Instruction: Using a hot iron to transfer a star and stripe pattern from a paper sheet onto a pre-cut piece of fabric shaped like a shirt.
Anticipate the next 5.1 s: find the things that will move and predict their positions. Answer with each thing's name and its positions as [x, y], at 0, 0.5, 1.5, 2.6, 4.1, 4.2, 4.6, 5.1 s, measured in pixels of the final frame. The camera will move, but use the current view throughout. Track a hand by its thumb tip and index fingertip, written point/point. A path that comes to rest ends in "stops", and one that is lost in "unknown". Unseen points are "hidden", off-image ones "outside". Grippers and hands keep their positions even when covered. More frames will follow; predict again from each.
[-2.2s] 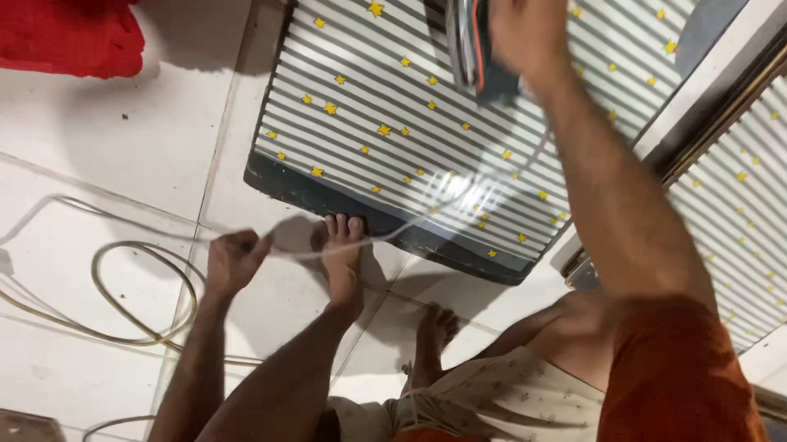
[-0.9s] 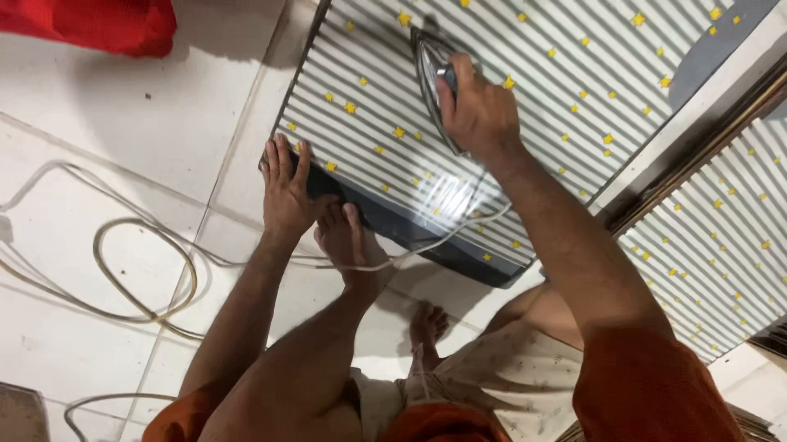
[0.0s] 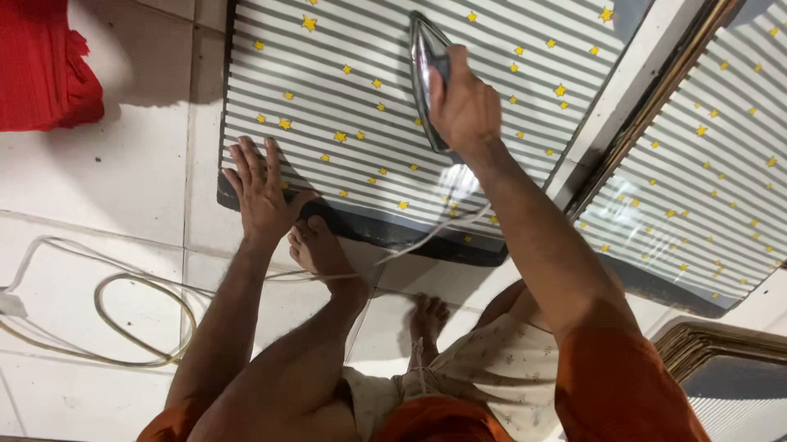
chrome electric iron with cord: [438, 81] [444, 79] [466, 64] [543, 86] hidden [566, 162] [541, 178] [538, 174]
right hand: [432, 67]/[446, 59] [437, 69]/[450, 60] [454, 56]/[470, 41] [544, 73]/[550, 70] unknown

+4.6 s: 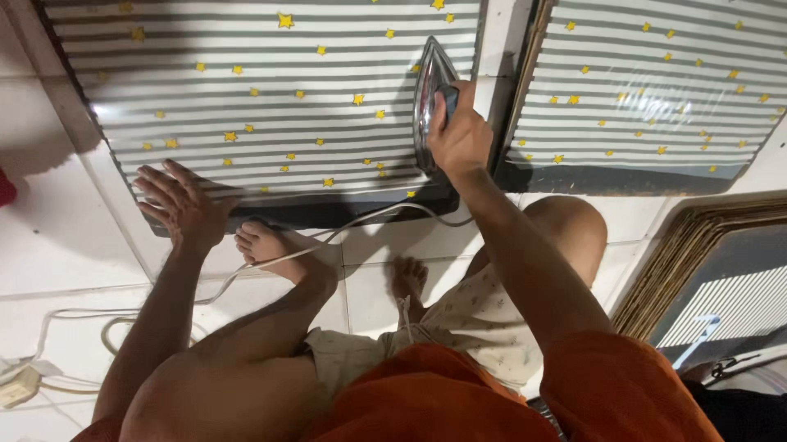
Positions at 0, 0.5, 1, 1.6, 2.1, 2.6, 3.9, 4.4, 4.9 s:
chrome electric iron with cord: [439, 108] [440, 103] [438, 103] [441, 116] [442, 130] [442, 134] [361, 113] [357, 117] [201, 86]
right hand: [440, 99]/[454, 91] [440, 98]/[454, 88] [440, 97]/[454, 89] [444, 105]/[456, 93] [448, 125]/[459, 117] [448, 125]/[459, 118] [356, 123]/[360, 105] [356, 121]/[359, 100] [187, 85]/[180, 62]

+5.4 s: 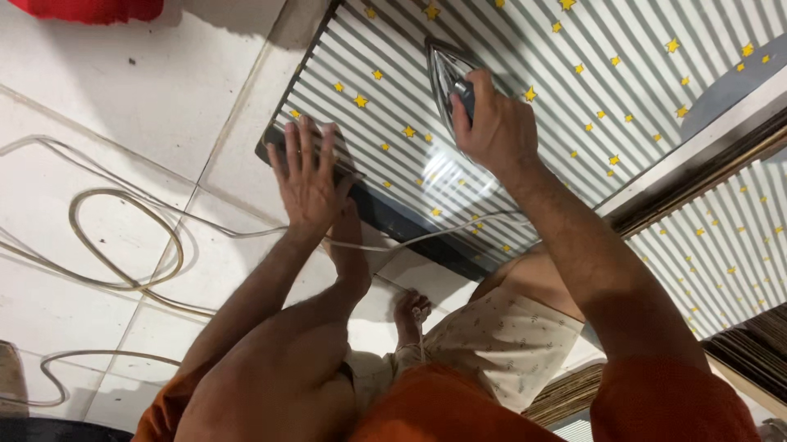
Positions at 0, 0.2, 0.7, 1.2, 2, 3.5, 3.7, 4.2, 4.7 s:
chrome electric iron with cord: [460, 96] [460, 92] [462, 98] [456, 5] outside [353, 69] [354, 63] [357, 61] [359, 58]
left hand: [362, 179]/[330, 124] [323, 157]/[273, 114] [308, 154]/[285, 116] [301, 154]/[281, 114] [300, 155]/[282, 117] [290, 160]/[266, 122] [290, 160]/[269, 121] [295, 158]/[275, 120] [296, 157]/[276, 117]
right hand: [454, 97]/[469, 84] [454, 95]/[469, 81] [455, 102]/[472, 82] outside outside [362, 36]/[379, 32] [364, 32]/[384, 29] stops

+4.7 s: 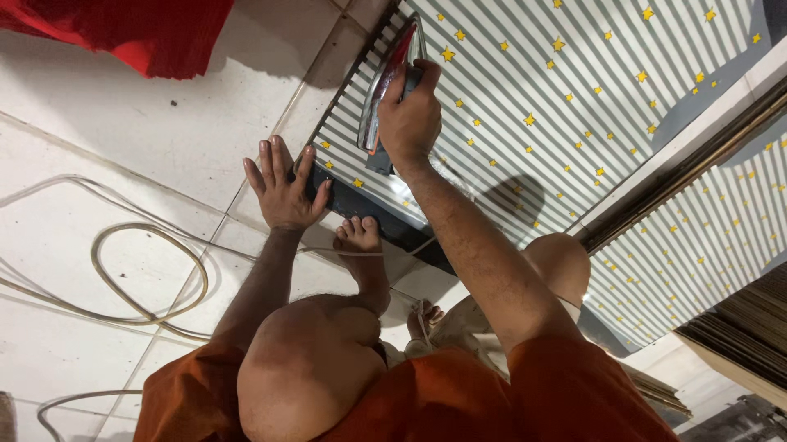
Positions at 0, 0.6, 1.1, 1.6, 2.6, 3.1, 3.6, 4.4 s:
chrome electric iron with cord: [395, 93] [392, 93] [428, 135] [418, 175] [371, 184] [333, 180] stops
left hand: [328, 181]/[310, 146] [328, 180]/[310, 147] [332, 184]/[313, 151] [350, 259]/[343, 232] [321, 238]/[313, 229] [322, 304]/[303, 267] stops
right hand: [402, 70]/[416, 66] [401, 67]/[416, 65] [438, 86]/[448, 102] [407, 179]/[414, 164] [364, 185]/[371, 167] [323, 182]/[332, 169] stops

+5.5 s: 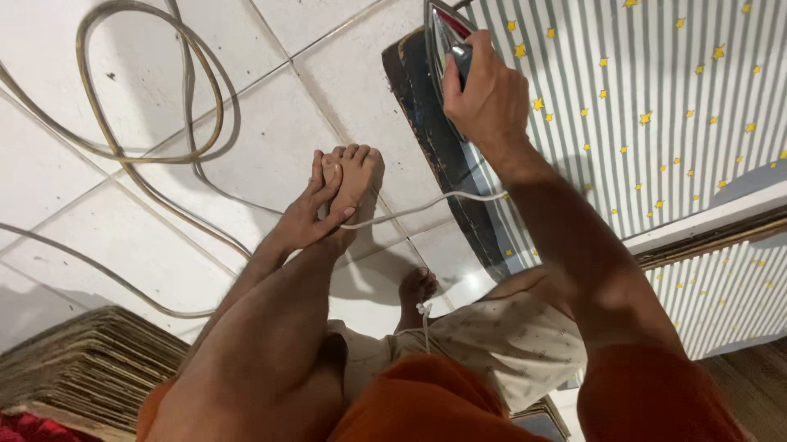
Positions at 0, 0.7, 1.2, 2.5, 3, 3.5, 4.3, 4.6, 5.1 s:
chrome electric iron with cord: [459, 61] [489, 110] [464, 61] [523, 143] [527, 152] [538, 165] [544, 172] [531, 166] [535, 175]
left hand: [348, 213]/[341, 165] [355, 144]/[350, 119] [406, 96]/[414, 43] [454, 111]/[463, 67] [442, 122]/[459, 66] [445, 123]/[463, 74] [399, 119]/[437, 95] [418, 89]/[458, 41] [489, 104]/[541, 36]
right hand: [450, 60]/[467, 50] [480, 117]/[495, 100] [453, 62]/[473, 48] [498, 142]/[520, 139] [501, 146]/[518, 123] [508, 162]/[530, 133] [521, 161]/[546, 155] [507, 153]/[531, 147] [508, 165]/[522, 163]

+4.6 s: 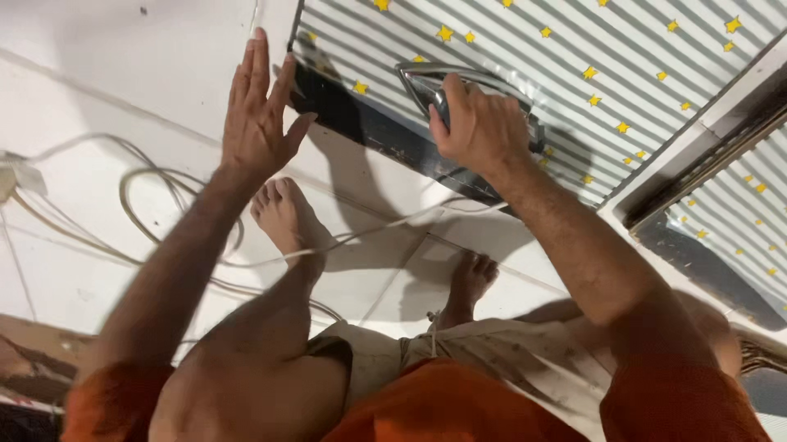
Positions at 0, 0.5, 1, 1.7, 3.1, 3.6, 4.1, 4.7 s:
chrome electric iron with cord: [470, 104] [482, 110] [507, 110] [556, 134] [623, 174] [618, 169] [653, 179] [633, 174]
left hand: [313, 110]/[291, 55] [371, 81]/outside [503, 166]/[527, 121] [546, 180]/[543, 147] [606, 206]/[617, 175] [601, 207]/[615, 175] [650, 219]/[649, 188] [549, 187]/[558, 164]
right hand: [434, 109]/[456, 87] [441, 121]/[462, 106] [506, 247]/[514, 224] [561, 209]/[612, 198] [581, 222]/[617, 212] [580, 220]/[608, 212] [576, 224]/[612, 215] [613, 212]/[641, 170]

